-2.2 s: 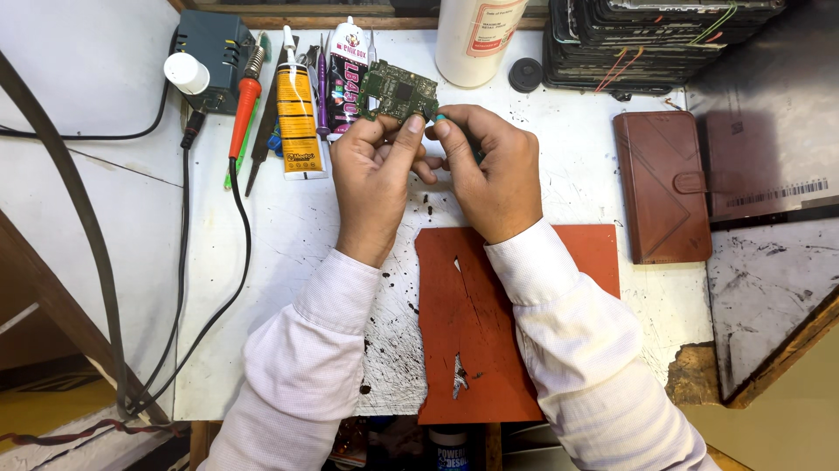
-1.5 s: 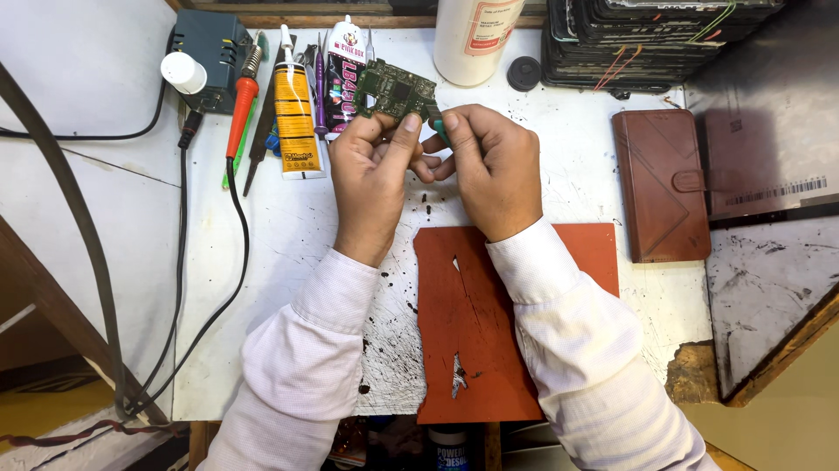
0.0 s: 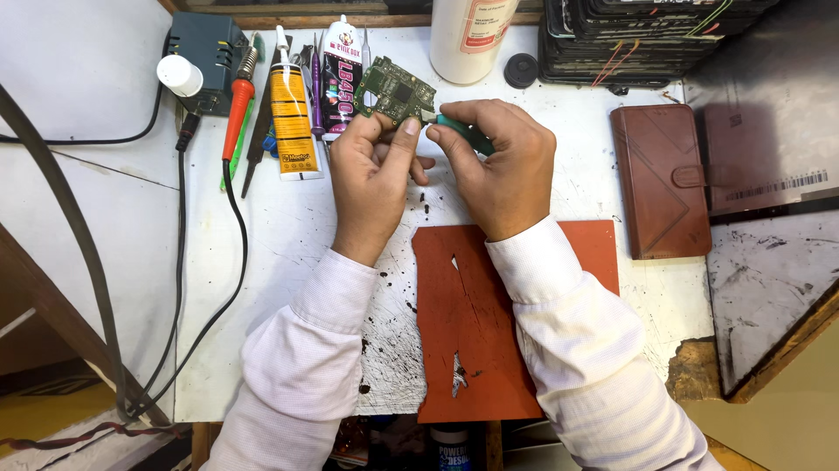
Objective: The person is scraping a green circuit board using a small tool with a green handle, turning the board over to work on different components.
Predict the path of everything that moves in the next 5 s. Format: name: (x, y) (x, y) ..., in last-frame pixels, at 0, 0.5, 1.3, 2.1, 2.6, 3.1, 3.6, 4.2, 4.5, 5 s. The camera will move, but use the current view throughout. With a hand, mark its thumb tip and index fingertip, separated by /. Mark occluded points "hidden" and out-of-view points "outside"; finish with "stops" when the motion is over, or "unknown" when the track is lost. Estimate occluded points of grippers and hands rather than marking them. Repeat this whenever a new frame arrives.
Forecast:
right hand: (433, 127)/(449, 108) (437, 123)/(440, 113) (440, 121)/(440, 119) (443, 117)/(461, 109) (441, 117)/(449, 109) (440, 119)/(438, 126) (444, 116)/(439, 126) (441, 120)/(439, 124) (441, 120)/(439, 127) (443, 116)/(439, 133)

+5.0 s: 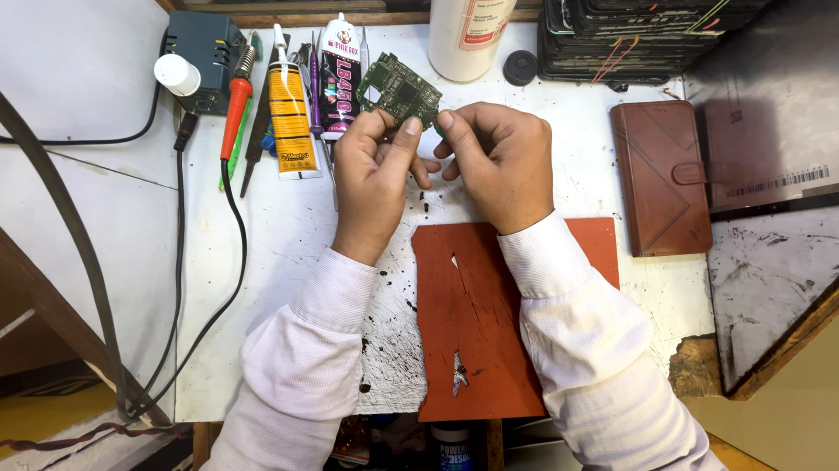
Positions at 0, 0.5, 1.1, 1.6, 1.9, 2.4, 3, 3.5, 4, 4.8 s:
green circuit board: (401, 92) (401, 93) (399, 95) (397, 92) (396, 93) (395, 94) (393, 95) (384, 96) (386, 97) (413, 98)
small scraper tool with green handle: (486, 143) (486, 144) (485, 144) (481, 147) (477, 150) (480, 148) (480, 148) (463, 151) (464, 152) (485, 138)
left hand: (415, 121)/(415, 133) (415, 122)/(417, 133) (414, 124)/(416, 130) (412, 123)/(414, 129) (413, 120)/(413, 136) (416, 125)/(416, 134) (419, 126)/(413, 135) (414, 121)/(407, 133) (415, 122)/(406, 135) (424, 128)/(429, 144)
right hand: (443, 114)/(439, 131) (442, 115)/(438, 129) (438, 123)/(439, 123) (433, 125)/(441, 118) (434, 128)/(446, 117) (433, 127)/(451, 113) (437, 129)/(445, 108) (426, 133)/(436, 111) (426, 136)/(436, 114) (442, 117)/(451, 112)

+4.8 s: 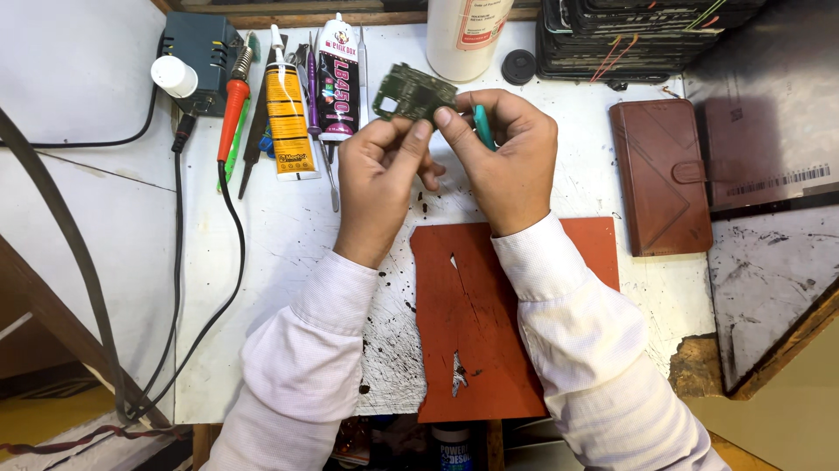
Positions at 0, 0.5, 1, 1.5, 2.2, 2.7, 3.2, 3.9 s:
green circuit board: (414, 96) (405, 90) (392, 84) (394, 85) (398, 85) (401, 83) (414, 92) (405, 101)
small scraper tool with green handle: (486, 135) (477, 131) (470, 146) (480, 142) (481, 137) (476, 141) (478, 132) (484, 126)
left hand: (425, 126)/(431, 141) (415, 118)/(424, 137) (402, 113)/(416, 125) (406, 114)/(417, 128) (411, 116)/(416, 134) (414, 114)/(421, 126) (430, 127)/(435, 133) (411, 112)/(403, 100)
right hand: (443, 114)/(453, 109) (455, 130)/(452, 99) (435, 133)/(444, 110) (444, 124)/(456, 102) (446, 123)/(460, 103) (442, 127)/(453, 104) (445, 114)/(457, 85) (456, 114)/(456, 86)

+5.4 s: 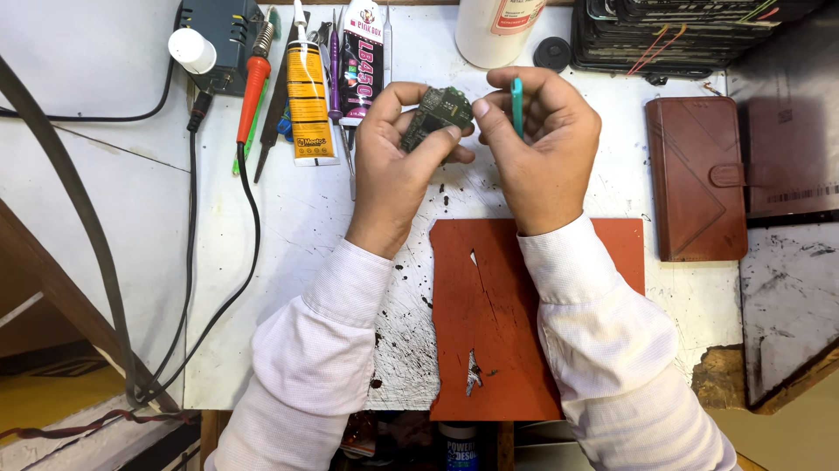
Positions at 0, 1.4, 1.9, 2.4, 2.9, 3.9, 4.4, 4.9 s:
green circuit board: (437, 120) (416, 116) (418, 116) (416, 122) (414, 112) (419, 115) (419, 115) (426, 117)
small scraper tool with green handle: (519, 120) (502, 137) (507, 136) (511, 129) (509, 134) stops
left hand: (451, 131)/(439, 106) (439, 118)/(429, 100) (446, 117)/(431, 102) (454, 118)/(428, 109) (447, 114)/(425, 86) (451, 116)/(436, 107) stops
right hand: (480, 104)/(490, 81) (458, 123)/(471, 107) (461, 126)/(472, 110) (470, 109)/(484, 90) (463, 120)/(476, 104) (463, 124)/(474, 104) (463, 123)/(474, 104) (464, 131)/(475, 112)

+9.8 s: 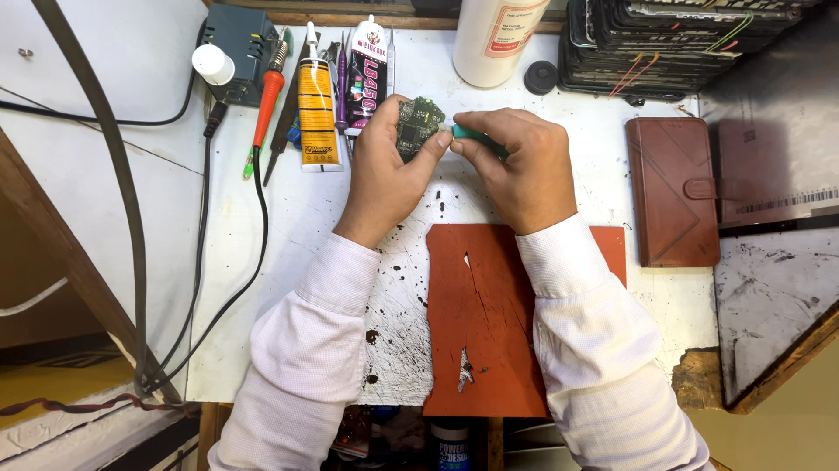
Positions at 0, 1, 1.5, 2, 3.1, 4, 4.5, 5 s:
right hand: (454, 144)/(460, 119) (458, 127)/(460, 107) (459, 138)/(458, 114) (459, 136)/(461, 114) (466, 124)/(465, 107) (463, 136)/(465, 113) (463, 138)/(467, 116) (475, 118)/(473, 103)

